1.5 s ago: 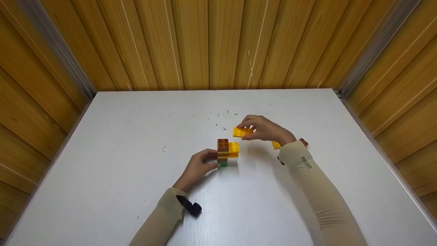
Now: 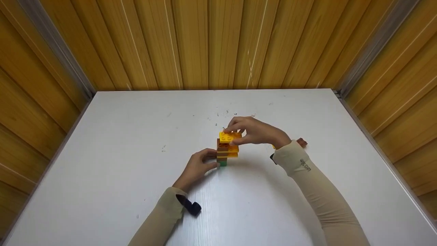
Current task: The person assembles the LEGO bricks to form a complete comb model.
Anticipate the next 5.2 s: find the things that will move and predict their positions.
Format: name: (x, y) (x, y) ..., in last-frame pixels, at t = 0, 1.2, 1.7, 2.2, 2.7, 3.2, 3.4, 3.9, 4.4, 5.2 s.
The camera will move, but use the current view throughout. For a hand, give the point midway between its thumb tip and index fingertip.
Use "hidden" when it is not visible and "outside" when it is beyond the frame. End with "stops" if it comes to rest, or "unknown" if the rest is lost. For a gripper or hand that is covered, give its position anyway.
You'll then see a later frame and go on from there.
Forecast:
right hand: (231, 141) (229, 146) (229, 146) (229, 146) (229, 146) (229, 147) (230, 146) (230, 146) (234, 144) (256, 140)

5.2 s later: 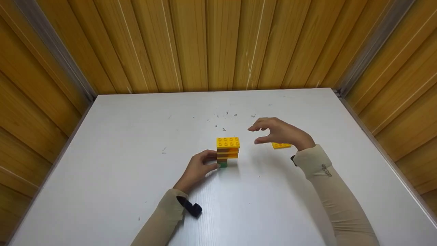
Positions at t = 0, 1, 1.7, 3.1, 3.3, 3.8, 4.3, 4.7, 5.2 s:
brown LEGO brick: (300, 144) (300, 144) (300, 144) (298, 141) (297, 141) (293, 139) (284, 136) (276, 134) (263, 129)
right hand: (256, 141) (287, 137) (299, 140) (298, 145) (297, 145) (293, 141) (285, 139) (276, 137) (264, 133)

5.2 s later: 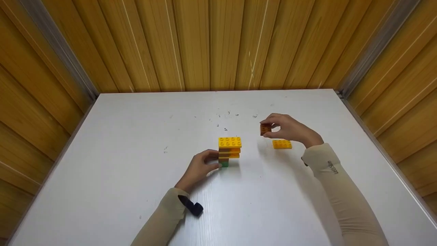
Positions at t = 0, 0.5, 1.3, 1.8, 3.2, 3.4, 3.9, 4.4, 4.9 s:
brown LEGO brick: (266, 129) (254, 128) (237, 128) (228, 133) (224, 138) stops
right hand: (266, 133) (254, 132) (237, 133) (229, 137) (225, 142) stops

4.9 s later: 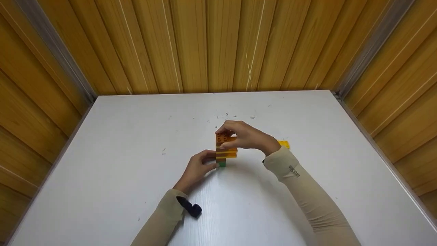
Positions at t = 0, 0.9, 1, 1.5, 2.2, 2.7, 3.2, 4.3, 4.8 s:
yellow LEGO plate: (283, 144) (283, 144) (283, 144) (283, 144) (283, 144) (283, 144) (283, 144) (278, 141) (273, 136)
right hand: (223, 144) (223, 142) (224, 142) (238, 139) (260, 138) (273, 140) (278, 144) (278, 146) (272, 142)

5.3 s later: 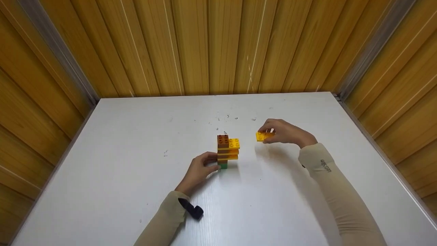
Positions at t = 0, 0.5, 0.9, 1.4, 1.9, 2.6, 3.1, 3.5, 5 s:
yellow LEGO plate: (265, 136) (258, 133) (250, 131) (240, 131) (231, 133) (229, 136) stops
right hand: (265, 141) (257, 138) (250, 137) (240, 136) (231, 138) (227, 140) stops

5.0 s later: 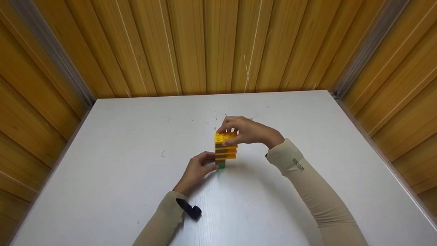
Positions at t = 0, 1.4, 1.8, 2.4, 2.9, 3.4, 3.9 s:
LEGO stack with green base: (222, 157) (222, 157) (224, 153) (226, 149) stops
yellow LEGO plate: (226, 148) (226, 148) (229, 140) (232, 126) (229, 125) (228, 129) (229, 130)
brown LEGO brick: (220, 146) (220, 146) (223, 137) (226, 122) (224, 120) (224, 127) (225, 128)
yellow LEGO plate: (226, 137) (227, 135) (228, 129) (230, 118) (228, 117) (227, 124) (228, 125)
left hand: (221, 163) (221, 162) (223, 159) (226, 151) stops
right hand: (225, 142) (236, 141) (236, 143) (240, 132) (239, 131) (238, 136) (238, 138)

